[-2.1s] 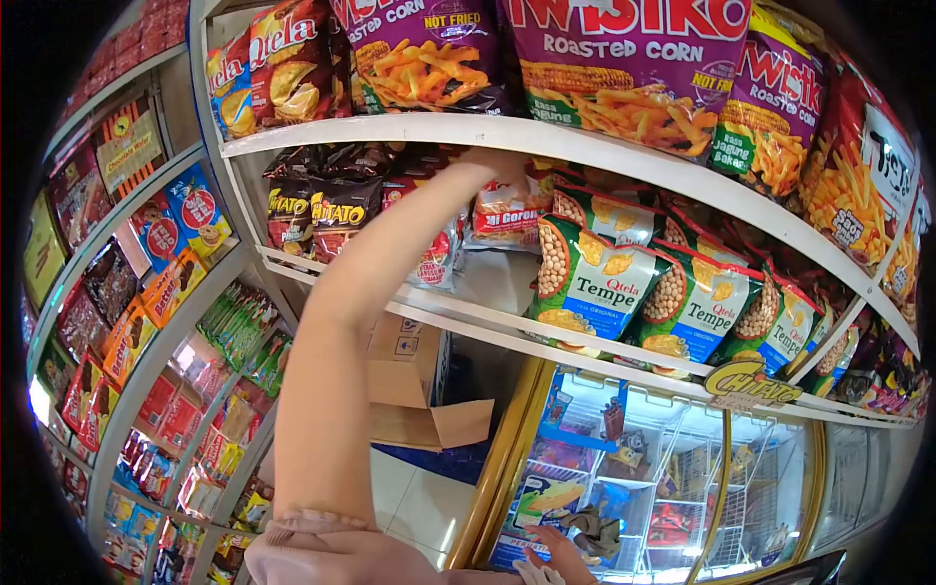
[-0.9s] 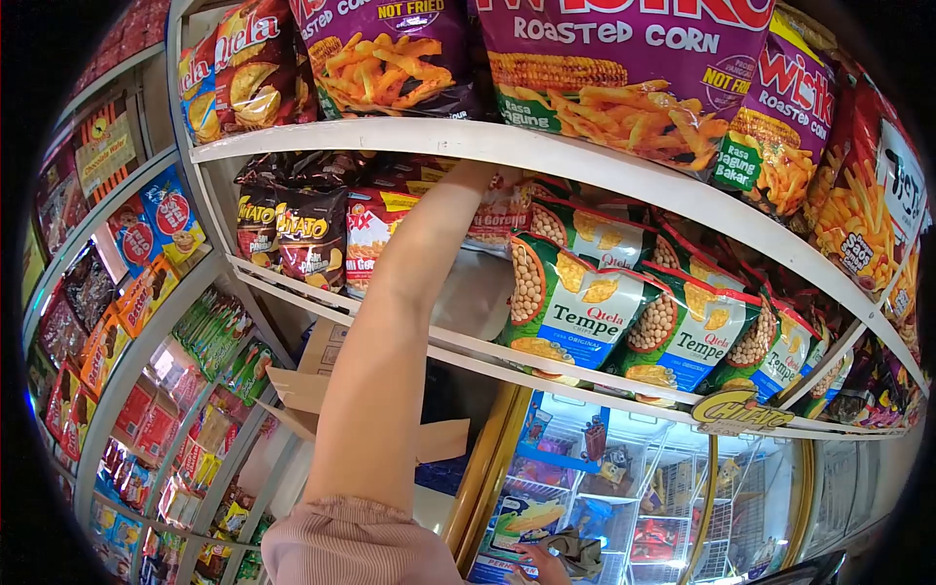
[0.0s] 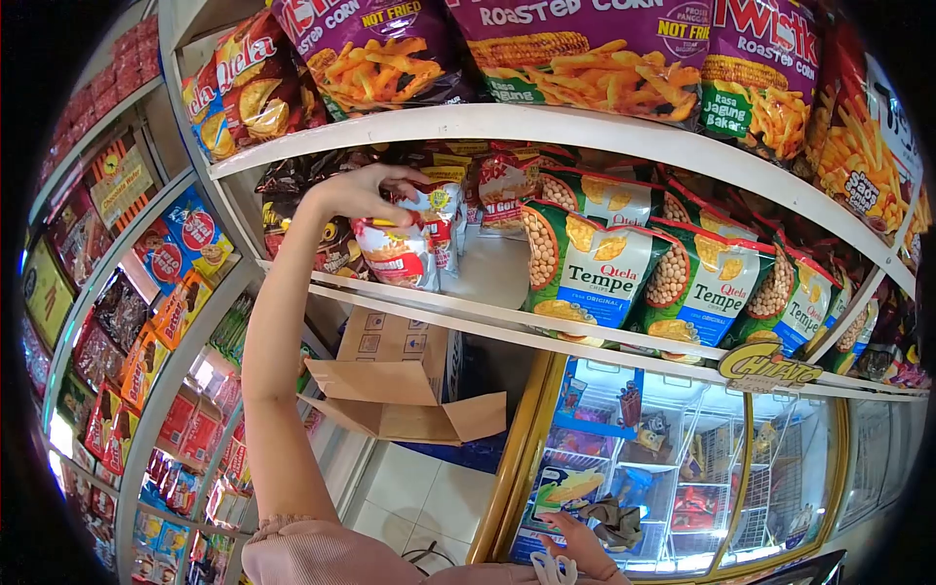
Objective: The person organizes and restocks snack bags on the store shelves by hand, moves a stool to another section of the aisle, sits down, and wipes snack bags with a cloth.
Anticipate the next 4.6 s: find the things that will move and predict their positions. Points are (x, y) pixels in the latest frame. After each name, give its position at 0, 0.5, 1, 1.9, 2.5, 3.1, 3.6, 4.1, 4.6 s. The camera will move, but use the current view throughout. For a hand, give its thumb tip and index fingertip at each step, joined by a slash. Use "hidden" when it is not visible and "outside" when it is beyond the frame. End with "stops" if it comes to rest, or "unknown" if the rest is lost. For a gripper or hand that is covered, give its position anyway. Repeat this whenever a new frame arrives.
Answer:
red and white Mi Goreng snack bag: (398, 249) (452, 243) (507, 223) (505, 211) stops
olive-grey cloth: (610, 522) (610, 522) (610, 522) (610, 522) (610, 522) (610, 522) (614, 521) (546, 550) outside
left hand: (407, 226)/(425, 185) (507, 176)/(478, 178) (534, 160)/(536, 148) (486, 237)/(516, 190) (443, 251)/(469, 181) (486, 392)/(491, 351) (586, 533)/(590, 524) (540, 570)/(534, 546) outside
right hand: (541, 539)/(543, 519) (552, 532)/(549, 534) (543, 539)/(549, 523) (545, 543)/(547, 523) (550, 538)/(553, 517) (579, 560)/(583, 538) (614, 540)/(625, 513) (535, 563)/(532, 557) (487, 566)/(477, 556)

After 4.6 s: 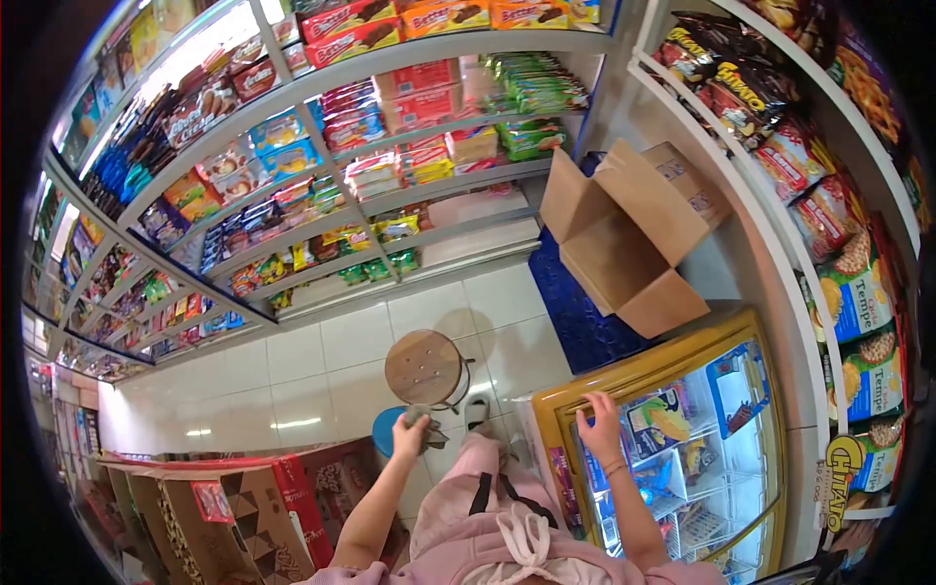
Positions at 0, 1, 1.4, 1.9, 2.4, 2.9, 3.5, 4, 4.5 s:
olive-grey cloth: (424, 429) (382, 336) (402, 321) (429, 420) (445, 409) (426, 392) (348, 354) (226, 377) (159, 396)
round wooden stool with metal legs: (424, 367) (424, 367) (424, 367) (424, 367) (424, 367) (425, 368) (351, 312) (223, 331) (161, 363)
left hand: (425, 415)/(421, 412) (381, 299)/(391, 302) (411, 292)/(410, 299) (418, 390)/(418, 395) (426, 390)/(426, 392) (402, 379)/(399, 394) (315, 335)/(319, 353) (203, 361)/(203, 376) (141, 382)/(145, 392)
right hand: (581, 412)/(586, 395) (530, 343)/(533, 328) (506, 268)/(506, 261) (470, 258)/(470, 260) (435, 285)/(437, 286) (405, 339)/(407, 329) (333, 276)/(328, 274) (203, 298)/(202, 295) (149, 334)/(154, 332)

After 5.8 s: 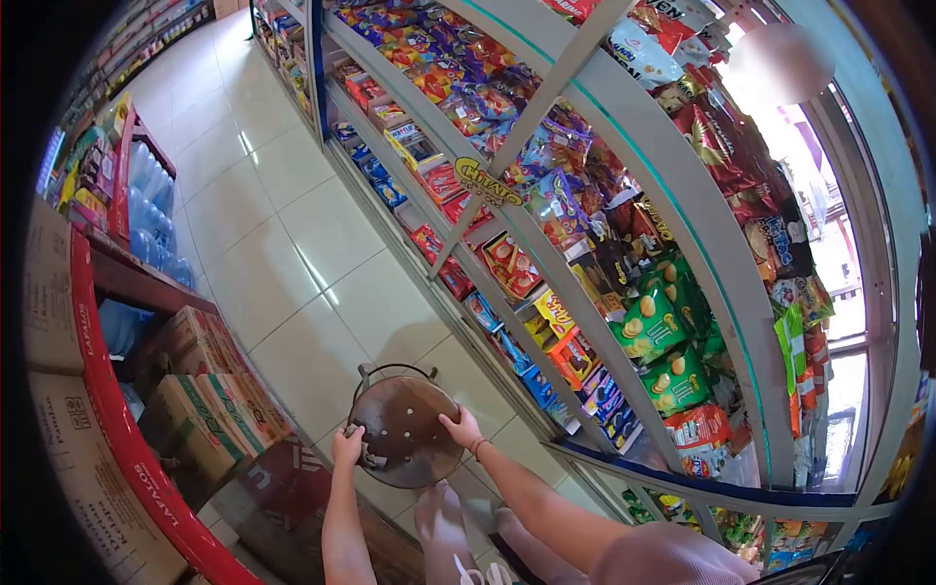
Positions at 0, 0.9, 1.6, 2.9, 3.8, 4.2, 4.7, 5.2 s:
olive-grey cloth: (361, 446) (417, 559) (347, 379) (422, 315) (465, 349) (514, 242) (608, 436) (599, 511)
round wooden stool with metal legs: (405, 431) (420, 448) hidden hidden hidden hidden hidden hidden
black Chitato chip bag: hidden hidden hidden hidden (622, 239) (570, 300) (595, 510) (543, 525)
left hand: (362, 427)/(348, 428) (401, 548)/(404, 543) (391, 380)/(387, 374) (443, 327)/(436, 323) (467, 337)/(474, 339) (489, 238)/(505, 208) (596, 450)/(614, 438) (588, 513)/(607, 518)
right hand: (438, 414)/(451, 405) (654, 435)/(649, 411) (597, 431)/(595, 448) (515, 433)/(517, 433) (627, 269)/(632, 266) (569, 381)/(586, 375) (585, 525)/(610, 512) (556, 542)/(562, 519)

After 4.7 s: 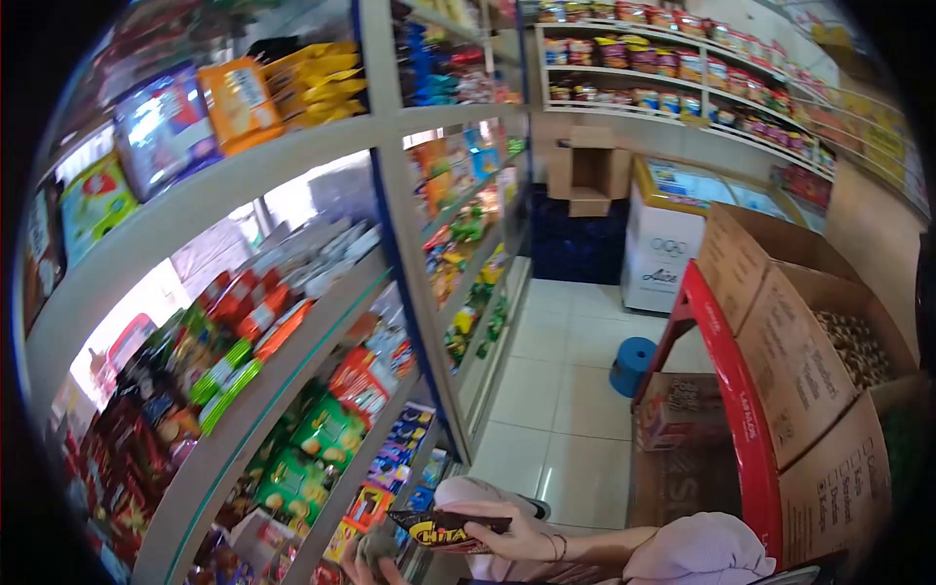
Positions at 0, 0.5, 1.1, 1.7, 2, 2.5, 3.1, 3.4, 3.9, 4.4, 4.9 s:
olive-grey cloth: (377, 547) (439, 543) (442, 506) (348, 539) (369, 561) (341, 576) outside outside outside outside outside
black Chitato chip bag: (448, 531) (491, 553) (467, 501) (376, 540) (361, 536) (374, 573) (328, 563) outside (353, 574) outside outside
left hand: (394, 553)/(378, 536) (447, 551)/(444, 531) (454, 525)/(453, 490) (365, 541)/(338, 525) (404, 568)/(388, 548) (359, 576)/(328, 560) outside outside outside outside outside
right hand: (467, 532)/(445, 512) (501, 535)/(481, 533) (478, 476)/(468, 478) (384, 543)/(372, 539) (383, 505)/(355, 515) (370, 561)/(355, 564) (346, 501)/(314, 505) (330, 558)/(319, 534) (365, 572)/(338, 549) (364, 575)/(346, 578) (343, 565)/(330, 572)

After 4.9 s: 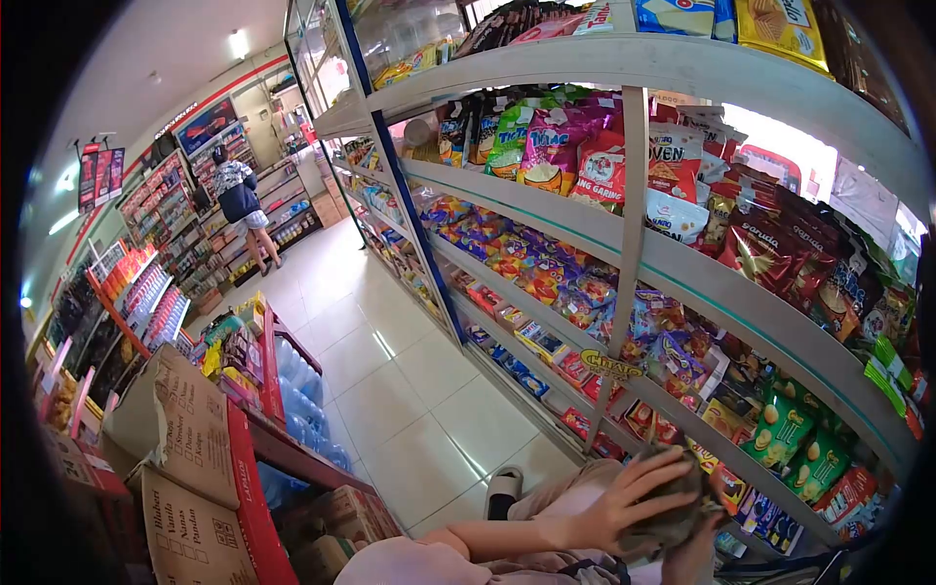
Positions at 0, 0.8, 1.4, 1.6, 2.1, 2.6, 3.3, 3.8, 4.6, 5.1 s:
olive-grey cloth: (661, 505) (668, 513) (678, 518) (654, 527) (660, 528) (648, 514) (588, 479) (594, 520) stops
black Chitato chip bag: (693, 505) (703, 529) (697, 538) (731, 531) (714, 541) (697, 496) (726, 413) (739, 361) (736, 343) (740, 336)
left hand: (660, 537)/(690, 489) (655, 554)/(688, 519) (656, 548)/(702, 525) (635, 529)/(663, 511) (655, 533)/(695, 497) (665, 551)/(677, 488) (581, 459)/(598, 464) (601, 510)/(610, 513) stops
right hand: (730, 507)/(715, 481) (720, 537)/(720, 528) (722, 547)/(727, 525) (749, 554)/(757, 535) (716, 545)/(738, 519) (685, 551)/(718, 493) (719, 429)/(751, 408) (758, 352)/(772, 346) (734, 356)/(767, 334) (743, 354)/(753, 313)

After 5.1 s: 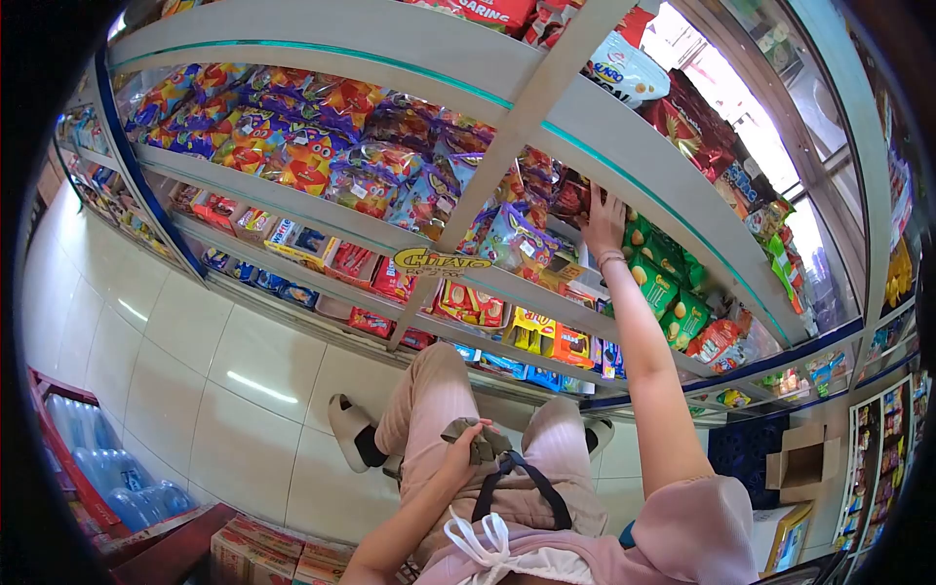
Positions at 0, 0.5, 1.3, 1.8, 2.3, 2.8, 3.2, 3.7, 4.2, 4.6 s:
olive-grey cloth: (477, 439) (479, 435) (530, 393) (609, 416) (660, 429) (633, 422) (697, 310) (687, 292) (646, 437) (692, 416)
black Chitato chip bag: (575, 200) (563, 216) hidden hidden hidden hidden hidden hidden hidden hidden
green Chitato Lite chip bag: (652, 285) (652, 285) (652, 285) (652, 285) (652, 285) (652, 285) (652, 285) (633, 294) (631, 425) (622, 445)
left hand: (478, 426)/(488, 423) (477, 421)/(487, 418) (531, 404)/(527, 365) (645, 411)/(653, 387) (654, 460)/(670, 397) (630, 415)/(634, 403) (711, 294)/(715, 287) (705, 268)/(706, 265) (643, 434)/(647, 431) (689, 449)/(691, 408)
right hand: (578, 219)/(593, 178) (575, 192)/(587, 183) (550, 415)/(562, 351) (598, 440)/(598, 422) (657, 443)/(653, 430) (686, 440)/(679, 431) (590, 445)/(582, 438) (597, 443)/(591, 436) (686, 439)/(672, 423) (674, 449)/(676, 417)

